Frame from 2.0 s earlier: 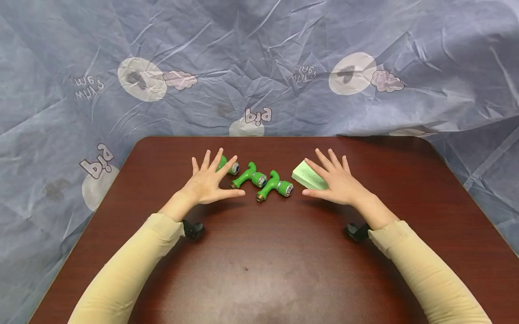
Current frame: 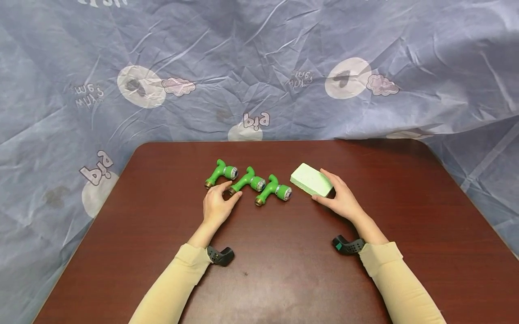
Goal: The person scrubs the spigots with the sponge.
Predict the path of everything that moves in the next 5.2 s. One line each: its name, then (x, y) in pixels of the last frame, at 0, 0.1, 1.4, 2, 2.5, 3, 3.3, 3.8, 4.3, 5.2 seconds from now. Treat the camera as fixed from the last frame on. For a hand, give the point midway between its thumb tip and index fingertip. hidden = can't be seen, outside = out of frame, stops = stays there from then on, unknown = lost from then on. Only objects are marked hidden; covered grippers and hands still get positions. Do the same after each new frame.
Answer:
green spigot: (248, 179) (248, 179) (255, 174) (257, 184) (256, 191) (262, 189) (272, 181) (254, 193) (273, 182) (270, 176)
pale green sponge: (311, 180) (311, 180) (305, 169) (289, 176) (280, 183) (290, 178) (304, 167) (283, 185) (304, 167) (305, 173)
left hand: (242, 187) (243, 188) (248, 185) (259, 190) (264, 193) (264, 194) (263, 192) (263, 193) (264, 193) (260, 189)
right hand: (323, 184) (324, 184) (319, 176) (302, 185) (294, 192) (306, 186) (317, 177) (300, 193) (318, 175) (317, 178)

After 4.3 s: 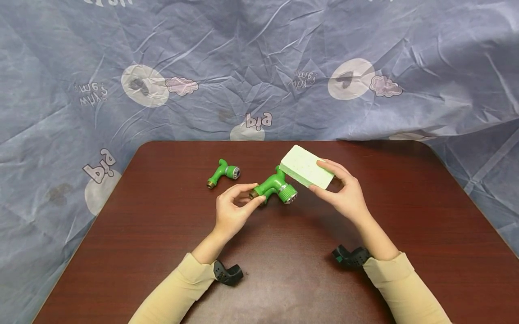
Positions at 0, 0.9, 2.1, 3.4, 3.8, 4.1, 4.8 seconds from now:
green spigot: (276, 182) (272, 176) (271, 185) (268, 186) stops
pale green sponge: (307, 167) (307, 173) (302, 176) (305, 168) (298, 173) (305, 168) (299, 177)

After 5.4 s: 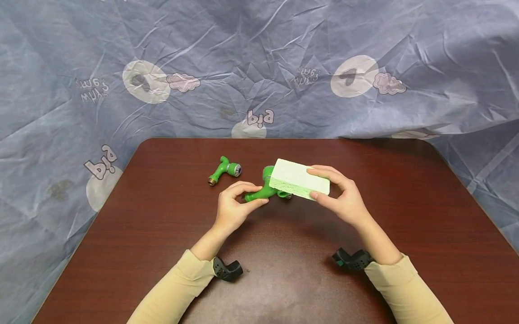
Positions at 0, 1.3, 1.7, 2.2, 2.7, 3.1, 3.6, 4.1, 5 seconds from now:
green spigot: (268, 188) (271, 189) (271, 198) (273, 190) (270, 186) (269, 184) (274, 180) (277, 180) (268, 183)
pale green sponge: (299, 179) (303, 169) (289, 180) (302, 171) (294, 183) (292, 185) (296, 182) (299, 180) (296, 172)
left hand: (269, 195) (269, 198) (272, 202) (271, 199) (267, 196) (268, 193) (264, 184) (263, 186) (261, 188)
right hand: (316, 184) (317, 179) (305, 189) (315, 177) (305, 188) (302, 188) (306, 184) (309, 184) (312, 180)

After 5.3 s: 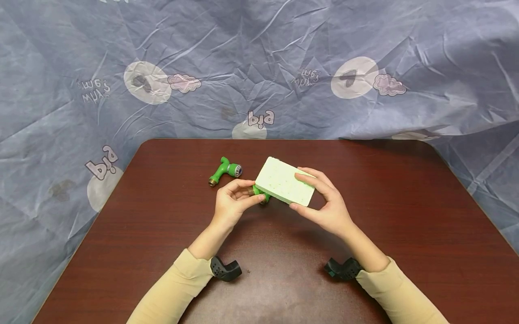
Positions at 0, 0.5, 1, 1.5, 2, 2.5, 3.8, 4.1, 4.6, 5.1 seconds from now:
green spigot: (258, 190) (276, 183) (262, 181) (267, 189) (274, 179) (275, 180) (277, 179) (272, 174) (272, 176) (273, 182)
pale green sponge: (285, 182) (306, 164) (292, 176) (290, 176) (305, 169) (293, 182) (296, 177) (299, 175) (303, 169) (307, 165)
left hand: (265, 191) (264, 190) (259, 185) (265, 191) (261, 187) (262, 188) (261, 186) (257, 182) (256, 183) (261, 189)
right hand: (302, 191) (320, 174) (307, 184) (305, 185) (317, 175) (302, 187) (305, 184) (309, 181) (316, 175) (323, 171)

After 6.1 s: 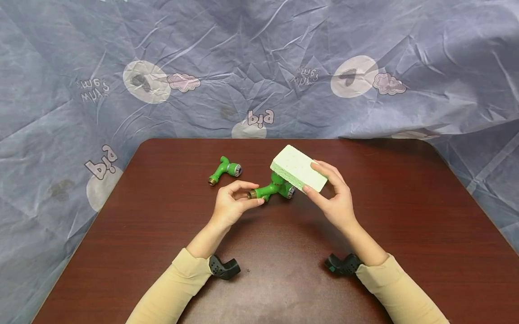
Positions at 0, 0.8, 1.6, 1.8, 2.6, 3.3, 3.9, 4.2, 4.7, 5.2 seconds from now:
green spigot: (274, 186) (263, 175) (264, 173) (266, 172) (276, 182) (267, 184) (261, 196) (264, 196) (269, 194) (269, 192)
pale green sponge: (298, 169) (287, 189) (295, 184) (301, 177) (306, 174) (305, 175) (286, 183) (290, 179) stops
left hand: (266, 194) (258, 188) (255, 183) (254, 181) (260, 184) (255, 179) (262, 186) (263, 187) (271, 194) (268, 190)
right hand: (315, 176) (303, 192) (311, 187) (317, 180) (317, 177) (317, 177) (299, 190) (302, 187) stops

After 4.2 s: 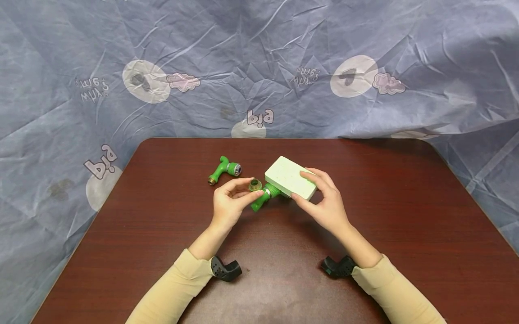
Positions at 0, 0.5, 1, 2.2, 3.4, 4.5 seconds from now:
green spigot: (264, 195) (269, 193) (268, 192) (270, 185) (218, 161) (191, 180)
pale green sponge: (290, 178) (288, 181) (290, 181) (301, 170) (310, 166) (310, 167)
left hand: (263, 187) (270, 194) (268, 189) (255, 180) (200, 158) (175, 173)
right hand: (302, 186) (301, 187) (304, 185) (319, 176) (325, 172) (324, 173)

